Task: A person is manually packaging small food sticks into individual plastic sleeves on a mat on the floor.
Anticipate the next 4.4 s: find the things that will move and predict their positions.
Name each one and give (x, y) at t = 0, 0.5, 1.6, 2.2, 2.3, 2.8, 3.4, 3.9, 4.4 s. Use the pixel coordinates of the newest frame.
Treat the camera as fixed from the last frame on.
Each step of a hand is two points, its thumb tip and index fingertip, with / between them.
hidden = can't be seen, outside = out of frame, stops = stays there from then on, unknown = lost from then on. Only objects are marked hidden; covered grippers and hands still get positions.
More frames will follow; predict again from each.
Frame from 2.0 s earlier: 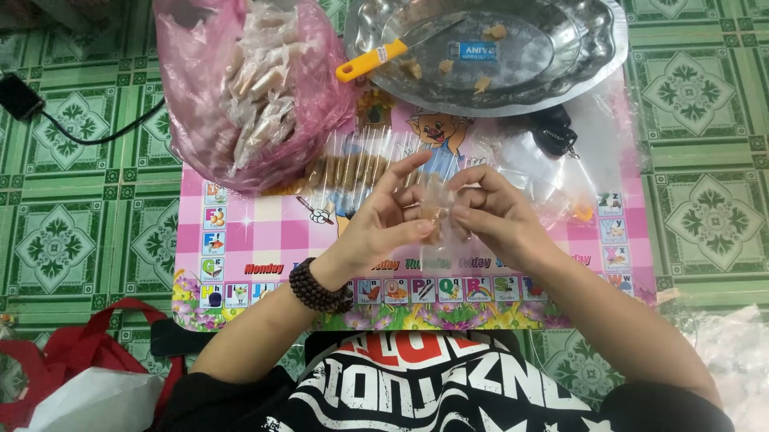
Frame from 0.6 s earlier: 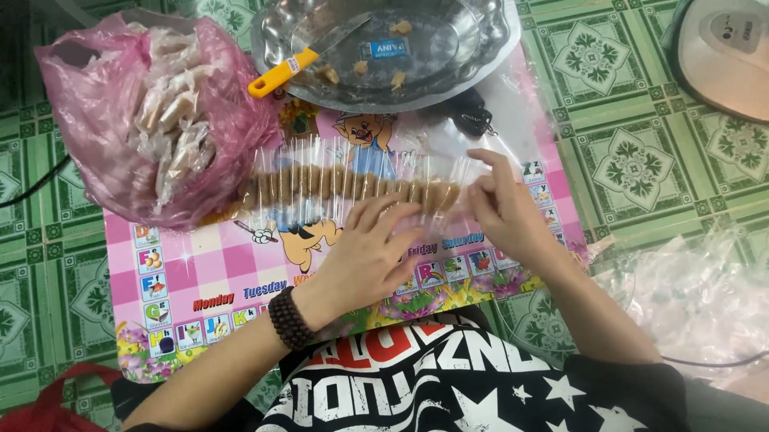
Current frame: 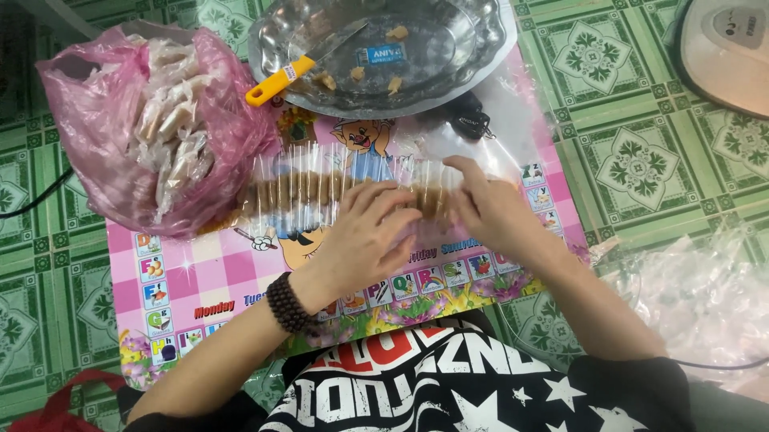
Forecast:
clear plastic wrapper sheet: hidden (492, 139) (493, 130) (495, 127) (498, 124) (508, 125) (497, 126) (501, 120) (497, 115)
left hand: (413, 236)/(418, 213) (441, 241)/(440, 216) (444, 249)/(450, 206) (445, 245)/(454, 203) (445, 245)/(457, 204) (447, 243)/(456, 202) (443, 199)/(452, 172) (488, 168)/(475, 139) (479, 161)/(464, 141)
right hand: (459, 195)/(447, 165) (454, 195)/(451, 163) (520, 105)/(529, 104) (506, 95)/(513, 96) (523, 80)/(522, 87) (557, 76)/(543, 74) (547, 77)/(525, 76) (533, 85)/(513, 83) (529, 88)/(508, 92)

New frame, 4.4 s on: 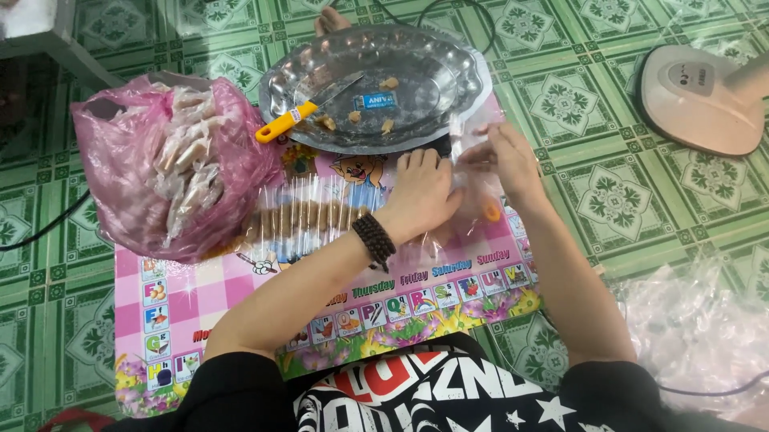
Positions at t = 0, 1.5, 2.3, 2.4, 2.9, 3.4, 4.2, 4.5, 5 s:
yellow-handled knife: (310, 108) (310, 108) (308, 103) (296, 97) (372, 139) (412, 169) (253, 113) (255, 111) (261, 98)
clear plastic wrapper sheet: (472, 151) (408, 158) (449, 171) (450, 170) (445, 164) (452, 157) (451, 150) stops
left hand: (459, 191)/(445, 173) (391, 153)/(388, 123) (292, 112)/(286, 103) (272, 108)/(269, 89) (354, 139)/(361, 159) (392, 172)/(398, 197) (238, 109)/(233, 115) (244, 106)/(244, 107) (255, 98)/(253, 93)
right hand: (498, 128)/(480, 131) (433, 146)/(402, 130) (462, 139)/(442, 125) (463, 137)/(443, 124) (460, 133)/(434, 119) (488, 128)/(441, 113) (472, 126)/(447, 111) (474, 129)/(452, 111) (477, 128)/(456, 113)

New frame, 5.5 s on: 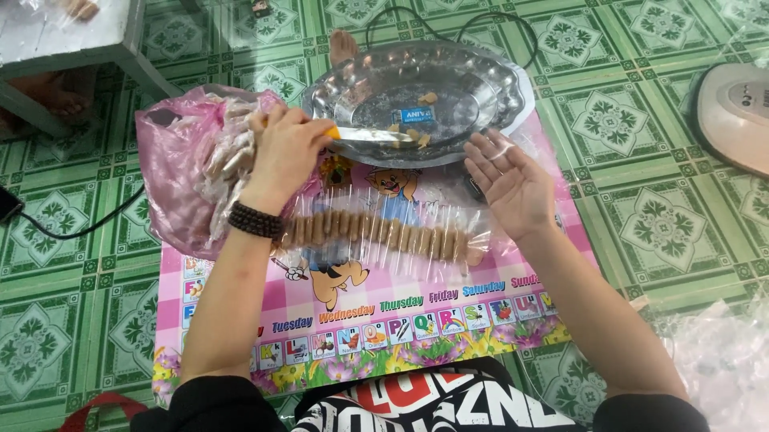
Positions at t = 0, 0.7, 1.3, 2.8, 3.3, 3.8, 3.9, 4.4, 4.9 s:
yellow-handled knife: (338, 133) (328, 118) (340, 138) (366, 124) (373, 138) (404, 130) (400, 129) (386, 145) (394, 149)
clear plastic wrapper sheet: (491, 166) (489, 170) (492, 170) (488, 172) (499, 166) (513, 164) (516, 164) (513, 166) (510, 171)
soft brown candy lump: hidden hidden (409, 138) (490, 173) (505, 169) (517, 166) (519, 166) (518, 170) (514, 175)
left hand: (333, 134)/(333, 126) (321, 120)/(321, 112) (336, 139)/(338, 136) (347, 126)/(350, 126) (367, 142)/(365, 136) (396, 131)/(396, 128) (390, 131)/(392, 127) (374, 145)/(375, 140) (379, 149)/(380, 145)
right hand: (514, 149)/(493, 131) (511, 148)/(494, 133) (517, 148)/(494, 131) (506, 155)/(477, 139) (523, 147)/(497, 129) (536, 148)/(519, 130) (540, 150)/(522, 133) (541, 154)/(524, 136) (531, 154)/(518, 144)

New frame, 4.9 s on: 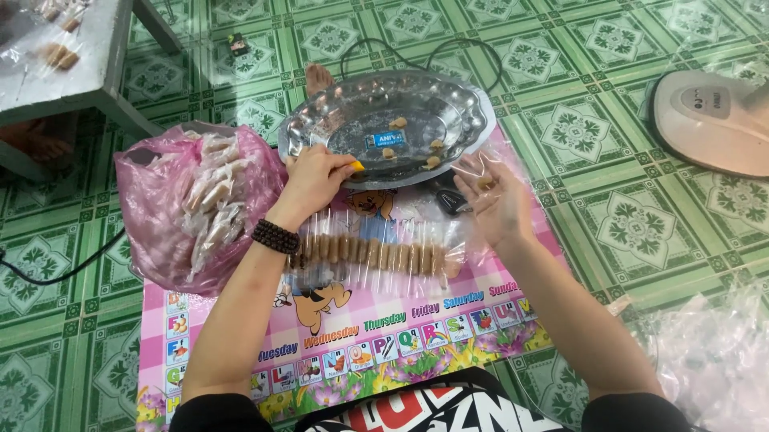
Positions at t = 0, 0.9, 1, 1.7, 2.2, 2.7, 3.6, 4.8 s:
clear plastic wrapper sheet: (479, 180) (481, 178) (482, 179) (481, 179) (476, 177) (466, 183) (443, 185) (359, 237)
soft brown candy lump: (484, 184) (485, 181) (485, 182) (485, 183) (480, 182) (469, 183) (446, 186) (367, 234)
left hand: (354, 168)/(355, 164) (358, 148)/(357, 148) (375, 147)/(387, 140) (427, 154)/(422, 156) (436, 145)/(430, 146) (459, 177)/(461, 166) (393, 166)/(409, 149) (331, 242)/(328, 192)
right hand: (497, 163)/(484, 154) (496, 162)/(480, 153) (496, 161)/(480, 152) (496, 163)/(480, 153) (494, 165)/(478, 154) (483, 164)/(467, 173) (460, 174)/(434, 161) (377, 225)/(365, 208)

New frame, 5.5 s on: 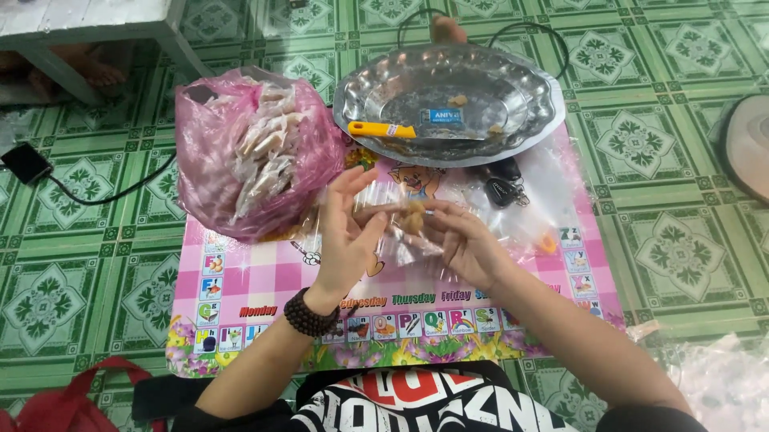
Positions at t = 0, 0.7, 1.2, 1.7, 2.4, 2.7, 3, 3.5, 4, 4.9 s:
left hand: (382, 217)/(362, 170) (418, 232)/(402, 212) (400, 217)/(403, 202) (403, 220)/(422, 197) (417, 232)/(415, 221) (417, 236)/(419, 225) (416, 235)/(416, 220) (415, 230)/(413, 218) (412, 228)/(409, 213) (419, 243)/(414, 221)
right hand: (436, 209)/(421, 198) (425, 221)/(413, 203) (430, 215)/(419, 202) (428, 223)/(413, 216) (432, 219)/(411, 217) (431, 217)/(409, 214) (432, 216)/(410, 214) (428, 218)/(409, 212) (425, 220)/(410, 207) (431, 228)/(417, 198)

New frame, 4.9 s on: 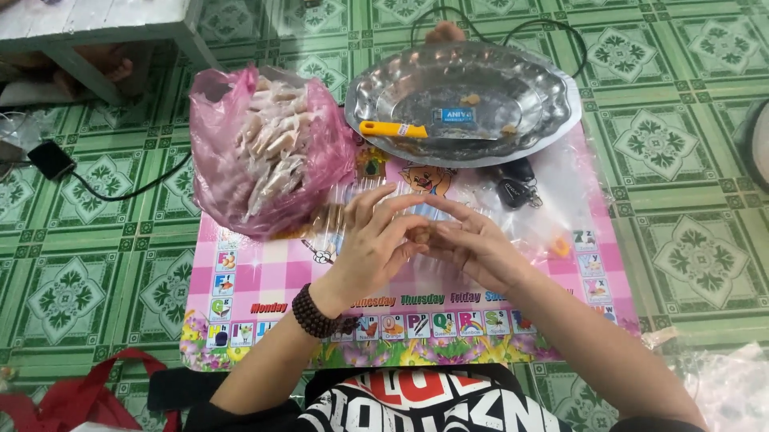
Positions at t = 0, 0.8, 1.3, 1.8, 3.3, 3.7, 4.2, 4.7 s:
clear plastic wrapper sheet: (419, 234) (422, 231) (427, 228) (432, 230) (431, 224) (430, 229) (437, 231) (432, 225)
soft brown candy lump: (419, 235) (422, 231) (428, 227) hidden (434, 221) (434, 229) (441, 231) (432, 223)
left hand: (430, 244)/(426, 221) (424, 237)/(427, 220) (429, 232)/(431, 212) (434, 228)/(434, 218) (421, 251)/(423, 235) (412, 247)/(393, 178) (415, 251)/(428, 216) (411, 241)/(421, 221)
right hand: (443, 228)/(429, 197) (440, 225)/(431, 196) (442, 225)/(435, 196) (442, 217)/(430, 198) (450, 221)/(439, 200) (451, 227)/(439, 199) (449, 231)/(446, 191) (454, 222)/(446, 199)

